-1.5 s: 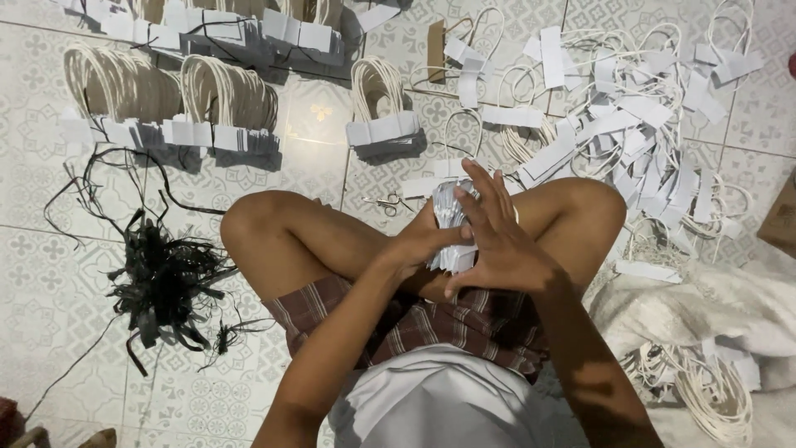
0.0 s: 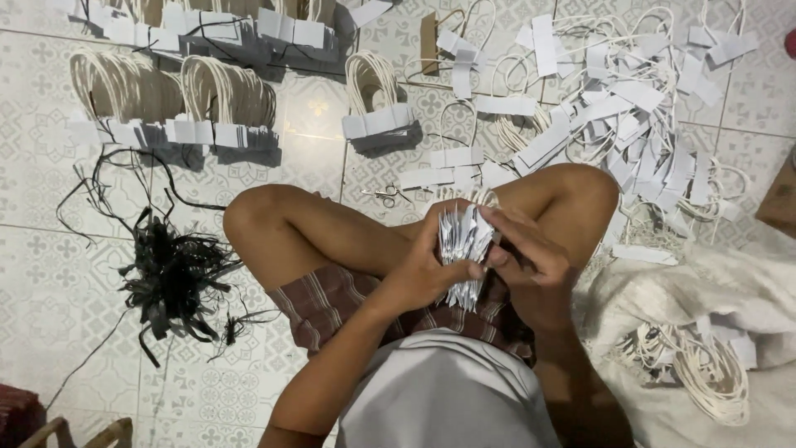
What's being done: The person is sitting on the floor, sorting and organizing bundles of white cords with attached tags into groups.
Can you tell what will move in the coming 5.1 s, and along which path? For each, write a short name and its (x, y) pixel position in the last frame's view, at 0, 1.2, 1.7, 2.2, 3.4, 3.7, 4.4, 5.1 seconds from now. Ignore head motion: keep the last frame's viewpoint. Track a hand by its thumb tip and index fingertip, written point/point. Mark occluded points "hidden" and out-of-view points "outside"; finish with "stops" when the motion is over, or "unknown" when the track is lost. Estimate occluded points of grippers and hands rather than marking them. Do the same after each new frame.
thick bundle of white cord handles with tags: (465, 249) (481, 302) (434, 246) (403, 198) (406, 189) (413, 190) (408, 203) (419, 197)
single white cord handle with tag: (456, 144) (456, 144) (456, 144) (466, 160) (434, 175) hidden hidden hidden
left hand: (480, 275)/(468, 215) (494, 351)/(486, 264) (441, 256)/(420, 208) (364, 175)/(385, 184) (384, 174)/(406, 170) (390, 171)/(400, 167) (413, 177)/(416, 165) (414, 190)/(412, 164)
right hand: (482, 248)/(484, 211) (467, 325)/(476, 295) (453, 259)/(461, 223) (471, 190)/(465, 165) (433, 203)/(442, 176) (401, 215)/(402, 192) (400, 241)/(399, 165) (503, 158)/(502, 137)

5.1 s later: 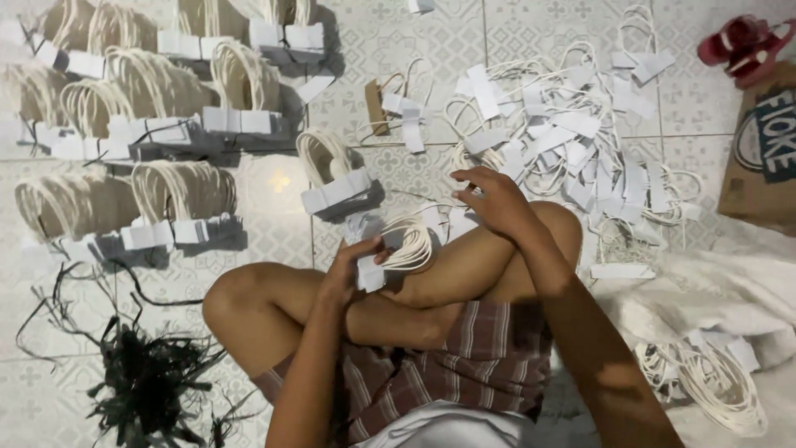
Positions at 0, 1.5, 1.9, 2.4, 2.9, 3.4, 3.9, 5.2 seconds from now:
thick bundle of white cord handles with tags: (388, 246) (390, 236) (386, 226) (390, 227) (390, 227) (383, 232) (383, 237) (451, 339)
small stack of white cord handles with tags: (480, 154) (495, 164) (493, 174) (492, 170) (500, 171) (420, 234) hidden hidden
left hand: (382, 241)/(377, 216) (393, 225)/(380, 211) (401, 237)/(377, 210) (407, 240)/(391, 222) (402, 244)/(389, 221) (405, 254)/(383, 210) (409, 243)/(383, 200) (467, 371)/(441, 271)
right hand: (458, 197)/(453, 178) (483, 160)/(488, 154) (487, 161)/(499, 146) (485, 164)/(504, 154) (486, 160)/(526, 131) (406, 206)/(411, 195) (392, 200)/(395, 198) (444, 403)/(450, 352)

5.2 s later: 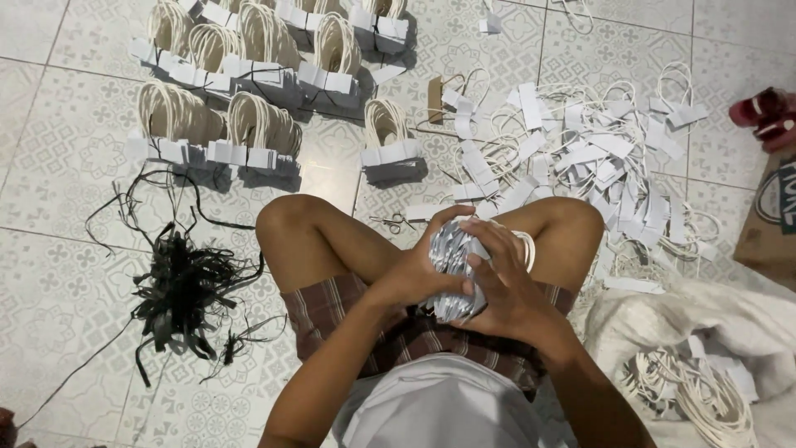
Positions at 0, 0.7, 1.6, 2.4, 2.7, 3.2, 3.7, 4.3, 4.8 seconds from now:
thick bundle of white cord handles with tags: (465, 261) (497, 319) (451, 251) (425, 229) (428, 221) (433, 232) (434, 210) (435, 187) (435, 188)
left hand: (473, 291)/(467, 209) (502, 368)/(485, 231) (431, 278)/(437, 234) (418, 254)/(404, 216) (419, 247)/(403, 206) (429, 231)/(402, 175) (431, 243)/(406, 186) (402, 204)/(378, 188) (436, 199)/(383, 159)
right hand: (444, 324)/(467, 255) (479, 354)/(500, 332) (441, 356)/(452, 268) (428, 272)/(418, 268) (426, 267)/(422, 261) (440, 236)/(462, 211) (436, 245)/(457, 202) (420, 224)/(453, 190) (442, 206)/(438, 209)

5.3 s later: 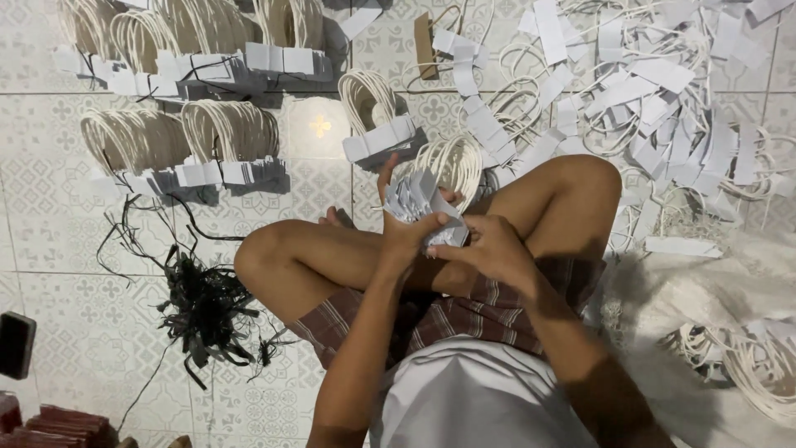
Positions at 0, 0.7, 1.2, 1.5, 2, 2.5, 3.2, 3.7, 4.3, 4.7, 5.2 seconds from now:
thick bundle of white cord handles with tags: (435, 197) (437, 209) (448, 214) (445, 219) (428, 223) (438, 216) (437, 221) (421, 238) (412, 342) (416, 387) (440, 395)
single white cord handle with tag: (494, 126) (494, 126) (494, 126) (494, 126) (494, 126) (494, 126) (496, 137) (458, 216) (420, 326) hidden hidden
left hand: (452, 217)/(392, 155) (466, 228)/(422, 168) (479, 257)/(432, 175) (444, 245)/(420, 179) (413, 220)/(418, 205) (417, 200)/(426, 204) (415, 207)/(424, 209) (424, 243)/(397, 196) (419, 362)/(382, 272) (443, 401)/(402, 296) (470, 429)/(430, 302)
right hand: (433, 256)/(450, 251) (448, 262)/(453, 250) (452, 235)/(450, 200) (448, 238)/(445, 200) (476, 156)/(475, 140) (472, 159)/(483, 124) (481, 156)/(495, 127) (449, 259)/(467, 226) (419, 381)/(431, 362) (430, 439)/(427, 409) (431, 433)/(432, 414)

